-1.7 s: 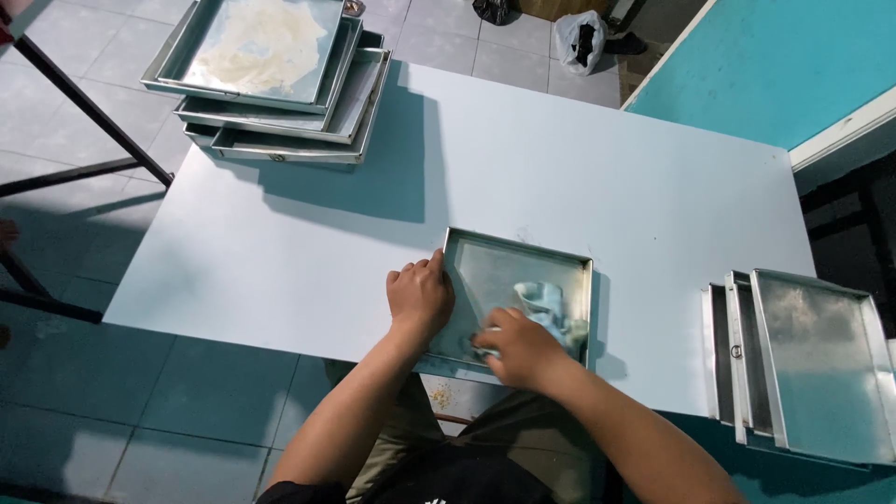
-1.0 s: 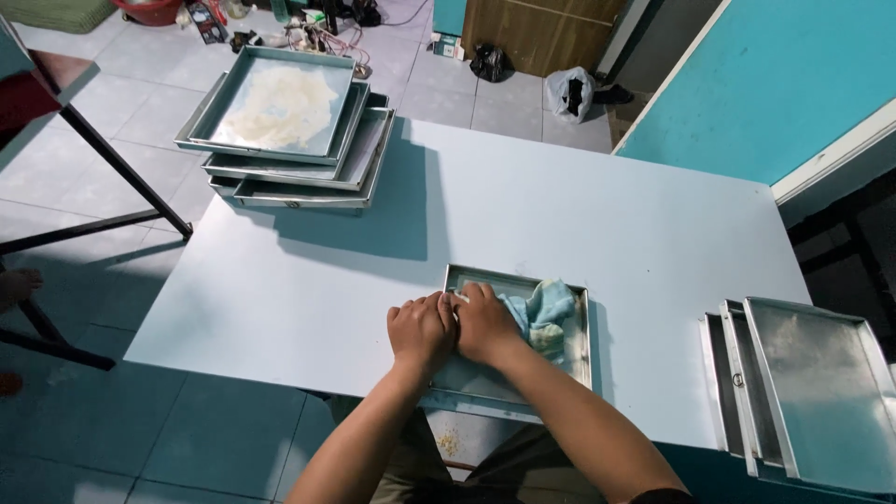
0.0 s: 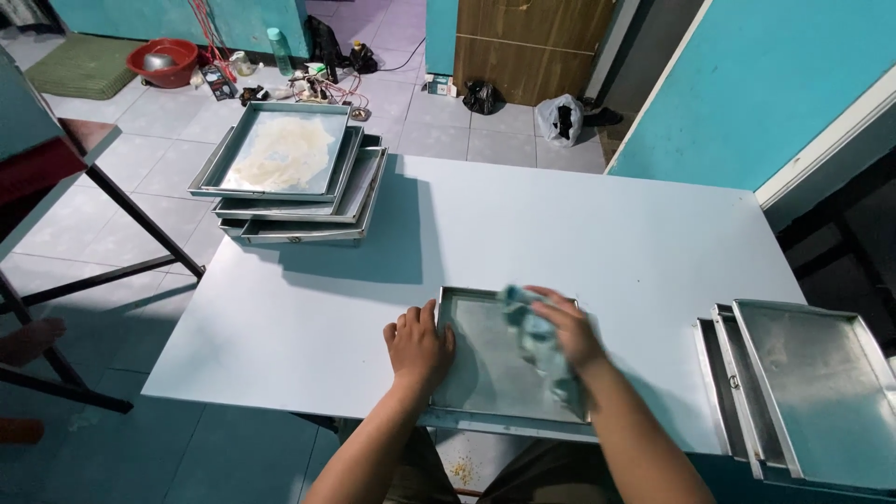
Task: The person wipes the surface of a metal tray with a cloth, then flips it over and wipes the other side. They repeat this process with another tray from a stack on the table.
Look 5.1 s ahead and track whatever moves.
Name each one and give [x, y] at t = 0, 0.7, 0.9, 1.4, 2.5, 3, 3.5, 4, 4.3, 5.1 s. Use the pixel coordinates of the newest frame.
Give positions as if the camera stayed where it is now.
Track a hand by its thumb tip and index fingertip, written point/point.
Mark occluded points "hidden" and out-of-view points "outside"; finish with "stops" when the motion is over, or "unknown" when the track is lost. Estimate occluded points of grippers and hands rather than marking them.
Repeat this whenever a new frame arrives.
square metal tray: [510, 354] [539, 331] [548, 334] [510, 367] [507, 362] [508, 359] [508, 360] [508, 361] [507, 362] [499, 362]
light blue cloth: [539, 340] [622, 384] [626, 404] [659, 452] [608, 390] [604, 353] [612, 338] [598, 335] [571, 340] [548, 320]
left hand: [447, 327]/[433, 303] [448, 321]/[447, 298] [443, 333]/[447, 325] [421, 381]/[426, 376] [518, 413]/[535, 391] stops
right hand: [529, 307]/[523, 286] [634, 346]/[623, 327] [637, 371]/[635, 345] [667, 418]/[649, 390] [550, 364]/[554, 349] [526, 336]/[537, 337] [548, 309]/[546, 300] [526, 308]/[526, 311] [502, 345]/[506, 348] [475, 299]/[479, 301]

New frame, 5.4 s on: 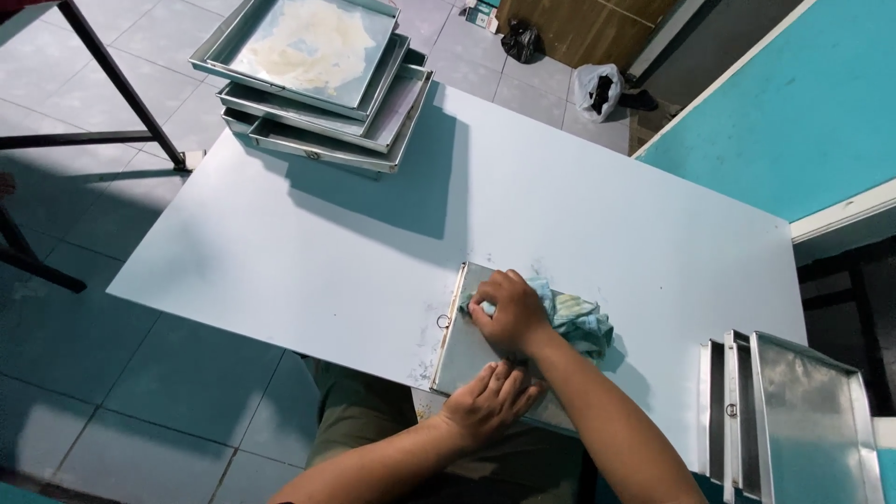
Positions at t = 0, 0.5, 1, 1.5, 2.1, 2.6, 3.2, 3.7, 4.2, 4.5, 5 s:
light blue cloth: [563, 315] [557, 309] [553, 304] [626, 325] [622, 330] [563, 308] [641, 354] [627, 385] [606, 401] [610, 416] [598, 385]
right hand: [475, 307]/[479, 308] [468, 296]/[471, 297] [463, 286]/[467, 286] [547, 311]/[550, 311] [542, 314]/[544, 315] [471, 296]/[470, 298] [570, 345]/[556, 329] [601, 326]/[598, 320] [556, 325]/[573, 325] [577, 357]/[572, 336] [548, 322]/[538, 311]

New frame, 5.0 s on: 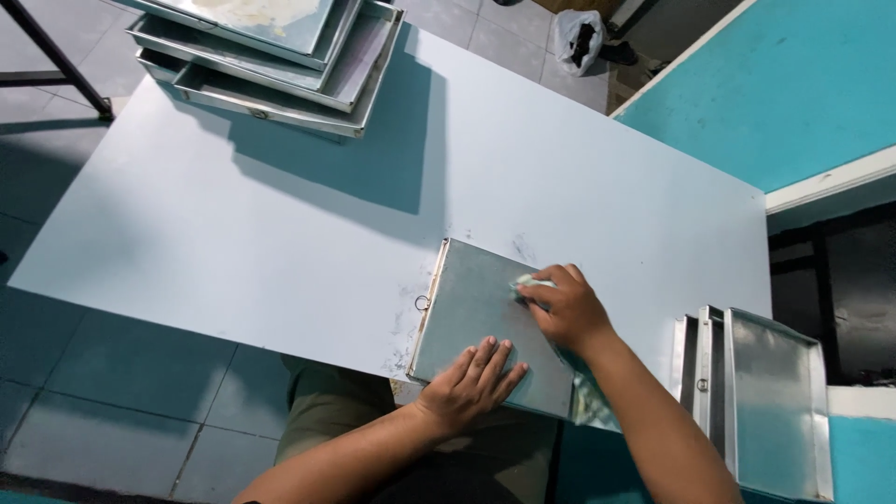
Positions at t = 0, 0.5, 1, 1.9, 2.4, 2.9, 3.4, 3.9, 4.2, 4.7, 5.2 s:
light blue cloth: [578, 367] [536, 291] [595, 354] [543, 309] [623, 354] [600, 342] [531, 315] [625, 350] [620, 351] [623, 354] [539, 334]
left hand: [504, 373]/[525, 368] [504, 379]/[522, 372] [500, 376]/[525, 369] [513, 388]/[514, 375] [504, 381]/[528, 371] [506, 387]/[532, 374] [509, 385]/[509, 375] [513, 390]/[530, 369] [493, 380]/[508, 335] [471, 251]/[464, 240] [472, 251]/[461, 241]
right hand: [529, 301]/[519, 290] [448, 273]/[435, 265] [568, 302]/[558, 292] [446, 310]/[436, 301] [551, 342]/[538, 338] [520, 330]/[511, 327] [437, 316]/[428, 317] [550, 326]/[544, 322] [543, 323]/[542, 324] [546, 326]/[543, 329] [445, 334]/[444, 333]

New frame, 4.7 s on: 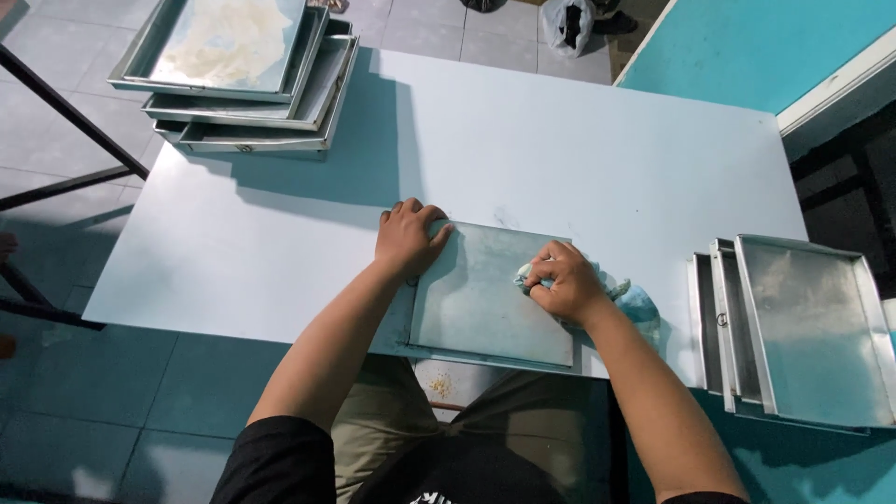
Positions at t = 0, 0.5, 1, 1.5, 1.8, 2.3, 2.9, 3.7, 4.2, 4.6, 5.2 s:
light blue cloth: [616, 298] [522, 291] [611, 331] [623, 344] [568, 341] [565, 345] [534, 335] [538, 317] [536, 346] [553, 339] [552, 341]
left hand: [447, 228]/[442, 220] [448, 228]/[439, 222] [437, 226]/[433, 221] [461, 246]/[466, 220] [462, 243]/[464, 217] [460, 242]/[467, 218] [458, 239]/[465, 220] [447, 234]/[462, 216] [442, 235]/[456, 213] [441, 237]/[450, 214] [446, 369]/[448, 334]
right hand: [536, 286]/[533, 289] [435, 307]/[433, 305] [535, 337]/[534, 343] [546, 335]/[543, 342] [484, 337]/[484, 339] [491, 338]/[490, 343] [464, 334]/[458, 330] [524, 244]/[523, 235] [514, 289]/[507, 279] [546, 270]/[546, 261] [544, 268]/[546, 253]

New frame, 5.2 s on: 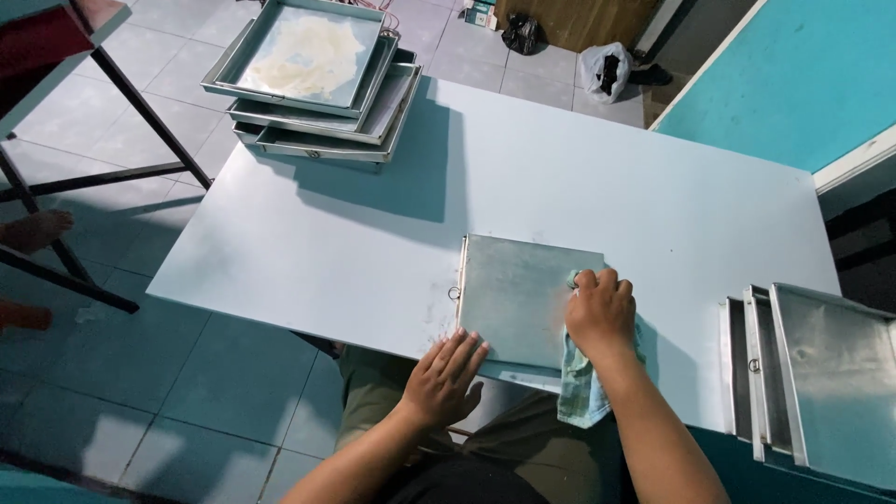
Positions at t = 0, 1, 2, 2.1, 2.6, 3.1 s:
square metal tray: [532, 304] [525, 303] [526, 309] [530, 305] [548, 294] [550, 284]
light blue cloth: [582, 368] [524, 328] [591, 393] [590, 392] [613, 388] [652, 328]
left hand: [480, 382]/[487, 347] [472, 372]/[483, 346] [488, 297]/[456, 272] [486, 287]/[459, 263] [491, 269]/[474, 263] [490, 279]/[471, 288]
right hand: [580, 296]/[582, 282] [491, 256]/[489, 244] [609, 327]/[610, 313] [610, 325]/[613, 311] [645, 330]/[642, 313] [664, 286]/[660, 260]

